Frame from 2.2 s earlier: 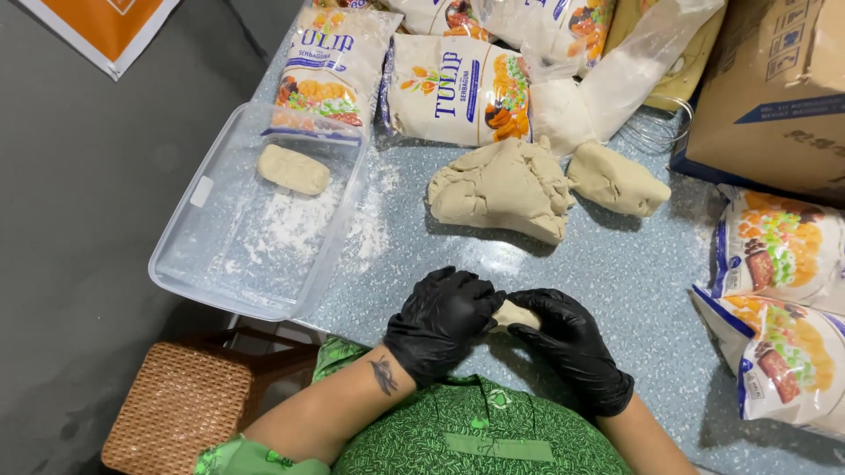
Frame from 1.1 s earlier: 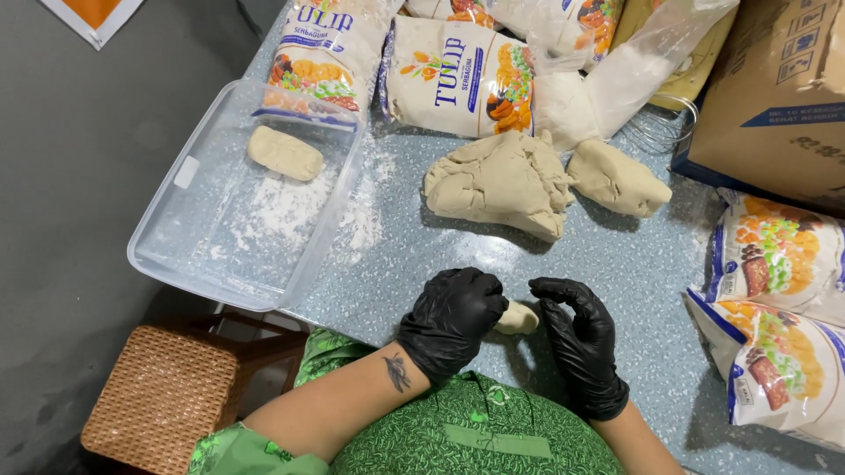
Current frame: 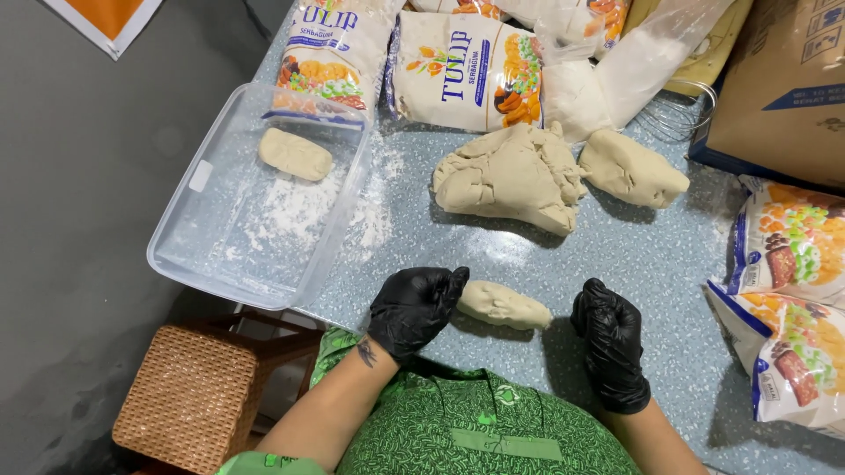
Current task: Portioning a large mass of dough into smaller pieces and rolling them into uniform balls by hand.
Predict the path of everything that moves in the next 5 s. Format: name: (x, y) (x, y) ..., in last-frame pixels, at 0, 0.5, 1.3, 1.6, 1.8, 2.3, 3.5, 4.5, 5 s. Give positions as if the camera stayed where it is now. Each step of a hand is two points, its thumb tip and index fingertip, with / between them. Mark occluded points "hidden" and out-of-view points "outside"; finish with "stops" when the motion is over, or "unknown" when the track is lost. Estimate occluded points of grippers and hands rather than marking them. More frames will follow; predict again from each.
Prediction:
small oblong dough piece: (503, 305) (508, 307) (504, 265) (503, 281) (502, 284) (502, 284) (495, 288) (499, 281) (503, 311)
left hand: (463, 278)/(460, 292) (498, 324)/(501, 271) (479, 280)/(470, 242) (476, 287)/(471, 259) (465, 267)/(462, 252) (426, 252)/(437, 244) (460, 273)/(458, 240) (482, 274)/(479, 258) (496, 304)/(500, 283)
right hand: (593, 285)/(594, 329) (513, 332)/(515, 296) (516, 298)/(533, 248) (521, 310)/(534, 261) (567, 275)/(565, 281) (479, 230)/(477, 282) (575, 228)/(553, 219) (502, 288)/(504, 256) (512, 314)/(509, 287)

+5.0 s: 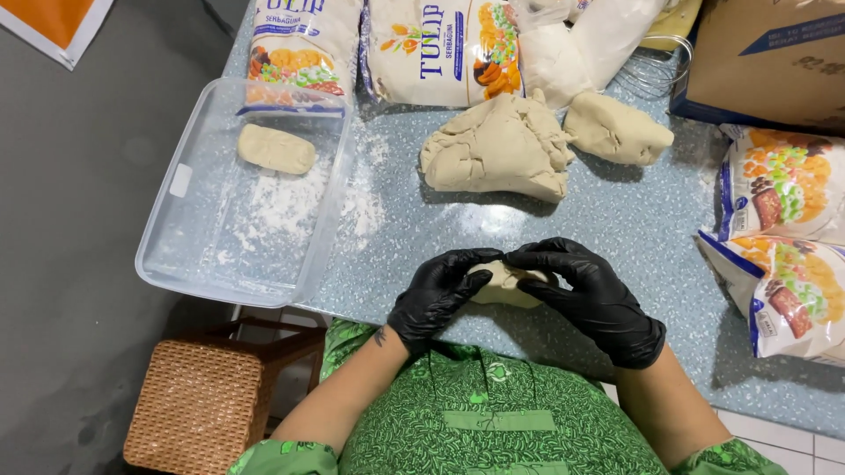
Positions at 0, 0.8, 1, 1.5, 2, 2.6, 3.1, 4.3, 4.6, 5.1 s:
small oblong dough piece: (506, 282) (501, 291) (501, 291) (499, 287) (493, 284) (486, 283) (502, 288) (504, 288) (504, 268) (514, 269)
left hand: (498, 277)/(499, 256) (505, 310)/(503, 276) (507, 311)/(506, 269) (504, 304)/(502, 265) (506, 302)/(500, 258) (506, 301)/(504, 262) (499, 293)/(499, 263) (492, 319)/(491, 261) (493, 300)/(493, 242) (523, 292)/(530, 231)
right hand: (514, 285)/(508, 258) (511, 298)/(511, 285) (512, 295)/(511, 284) (499, 296)/(504, 279) (508, 285)/(501, 273) (497, 297)/(497, 287) (519, 291)/(517, 260) (511, 315)/(515, 254) (512, 297)/(524, 239) (543, 280)/(544, 270)

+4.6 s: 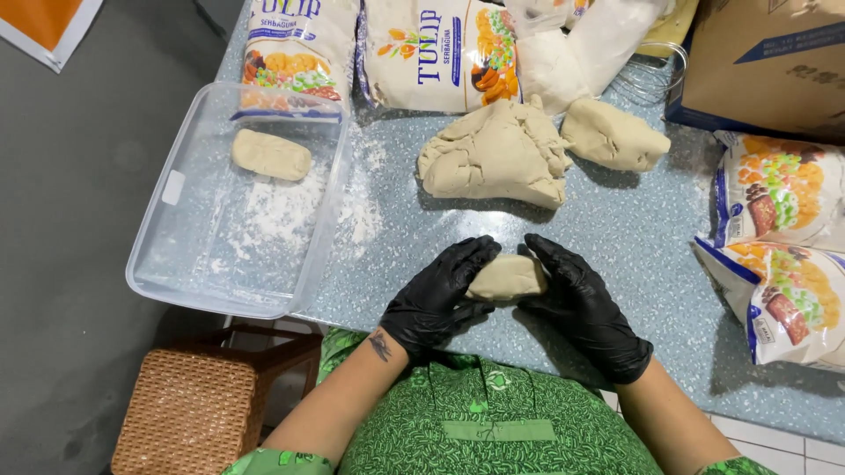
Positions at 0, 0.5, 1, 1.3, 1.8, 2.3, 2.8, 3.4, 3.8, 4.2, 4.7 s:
small oblong dough piece: (506, 278) (515, 279) (518, 278) (515, 279) (495, 280) (486, 278) (485, 284) (479, 297) (538, 252) (517, 256) (521, 254)
left hand: (495, 311)/(495, 253) (524, 301)/(531, 241) (529, 295)/(531, 249) (531, 299)/(530, 246) (448, 262)/(463, 237) (438, 254)/(445, 233) (435, 254)/(444, 235) (432, 252)/(443, 233) (520, 305)/(511, 237) (525, 294)/(519, 237) (515, 276)/(510, 238)
right hand: (514, 307)/(525, 249) (545, 290)/(545, 279) (546, 278)/(545, 264) (540, 271)/(537, 260) (520, 268)/(520, 264) (492, 268)/(487, 261) (476, 265)/(474, 254) (462, 282)/(484, 282) (496, 229)/(494, 237) (499, 228)/(494, 240) (557, 203)/(538, 226)

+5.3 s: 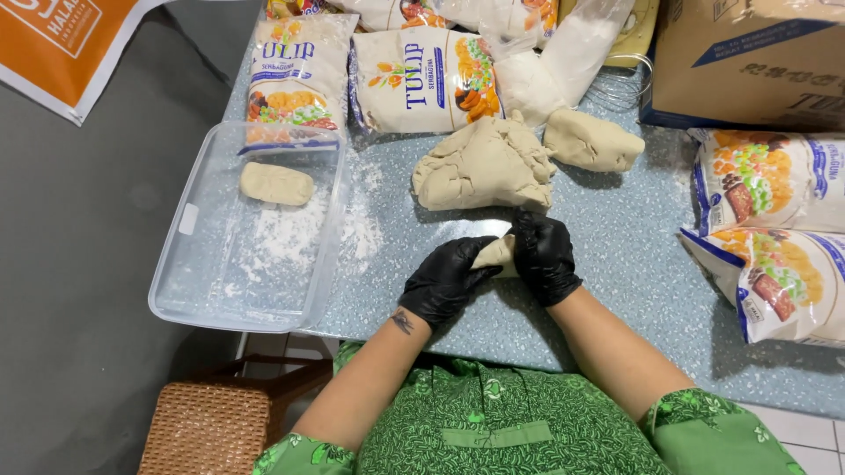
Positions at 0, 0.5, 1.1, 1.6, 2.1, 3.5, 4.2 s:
small oblong dough piece: (500, 255) (476, 257) (481, 276) (490, 271) (491, 270) (507, 269) (507, 268)
left hand: (508, 267)/(506, 233) (487, 271)/(480, 246) (416, 236)/(418, 221) (409, 241)/(416, 225) (409, 239)/(419, 223) (483, 227)/(489, 207) (499, 286)/(497, 246)
right hand: (520, 214)/(511, 235) (473, 239)/(487, 244) (446, 228)/(452, 218) (499, 202)/(479, 225) (522, 223)/(521, 257) (546, 209)/(510, 203) (520, 284)/(515, 250)

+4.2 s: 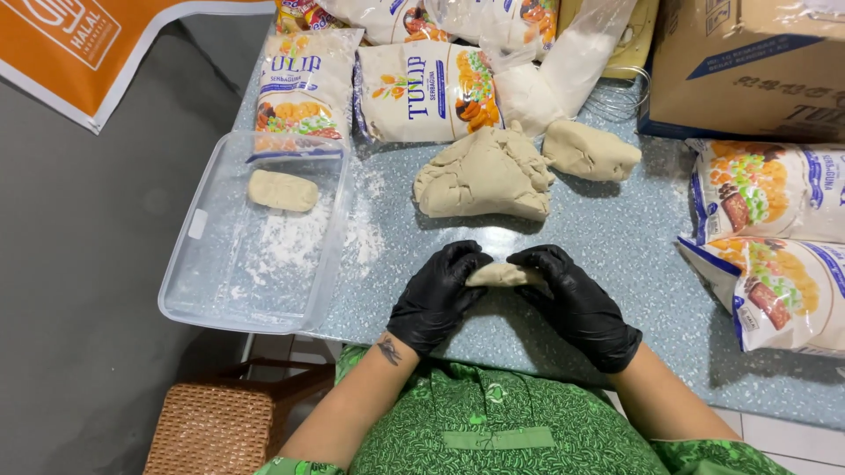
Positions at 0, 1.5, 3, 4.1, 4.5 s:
small oblong dough piece: (503, 276) (501, 295) (505, 293) (513, 291) (496, 293)
left hand: (495, 293)/(493, 254) (496, 321)/(495, 264) (500, 328)/(498, 263) (525, 318)/(526, 257) (564, 293)/(546, 264)
right hand: (516, 291)/(511, 258) (503, 325)/(494, 263) (510, 314)/(506, 266) (554, 307)/(549, 283) (556, 346)/(544, 318)

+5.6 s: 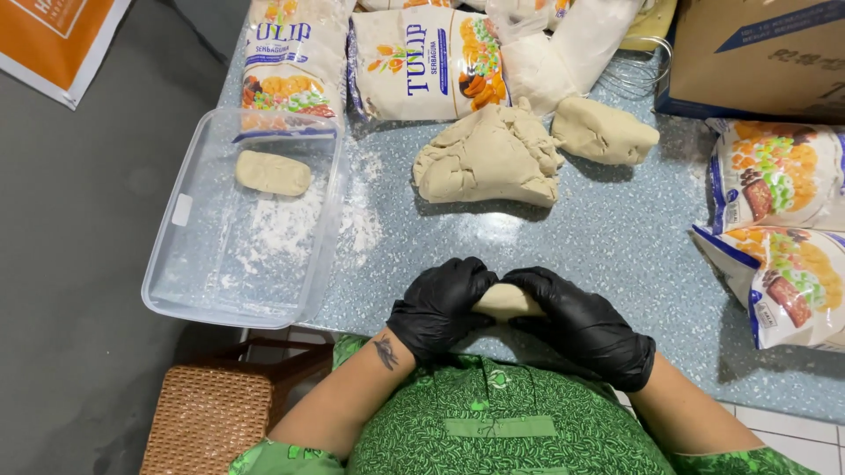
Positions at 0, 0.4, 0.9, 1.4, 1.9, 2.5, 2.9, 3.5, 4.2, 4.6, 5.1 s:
small oblong dough piece: (507, 302) (507, 281) (496, 281) (502, 274) (428, 247) (412, 236) (400, 249) stops
cracked medium dough lump: (603, 132) (603, 132) (603, 132) (603, 132) (603, 132) (605, 128) (601, 139) (525, 283) (529, 278) (532, 258) (529, 287)
left hand: (494, 319)/(492, 277) (515, 296)/(506, 262) (500, 294)/(488, 260) (507, 299)/(502, 246) (438, 243)/(420, 199) (437, 240)/(401, 193) (496, 296)/(513, 268) (523, 275)/(528, 233) (551, 206)/(540, 192) (555, 192)/(537, 192) (523, 241)/(500, 249)
right hand: (513, 325)/(504, 275) (508, 300)/(503, 261) (508, 302)/(492, 252) (515, 292)/(522, 232) (528, 266)/(526, 238) (590, 152)/(617, 86) (579, 160)/(615, 108) (527, 291)/(525, 249) (535, 229)/(538, 239) (546, 206)/(535, 216) (525, 241)/(533, 237)

